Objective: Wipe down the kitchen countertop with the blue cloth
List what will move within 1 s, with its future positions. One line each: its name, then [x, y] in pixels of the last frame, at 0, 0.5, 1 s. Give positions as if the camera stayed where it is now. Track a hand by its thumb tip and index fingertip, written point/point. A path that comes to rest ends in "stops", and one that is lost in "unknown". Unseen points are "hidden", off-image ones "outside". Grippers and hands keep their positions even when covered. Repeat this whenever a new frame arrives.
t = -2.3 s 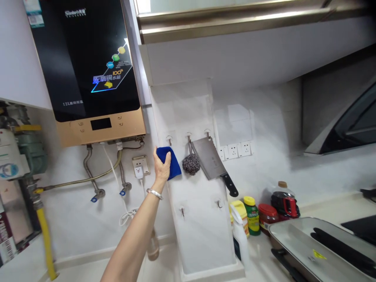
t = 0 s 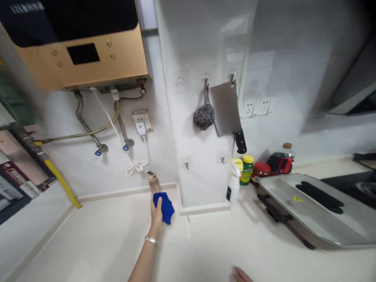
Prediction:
blue cloth: [165, 208] [158, 262] hidden
small metal adhesive hook: [188, 219] [188, 219] [159, 228]
left hand: [161, 190]/[156, 188] [158, 242]/[157, 239] unknown

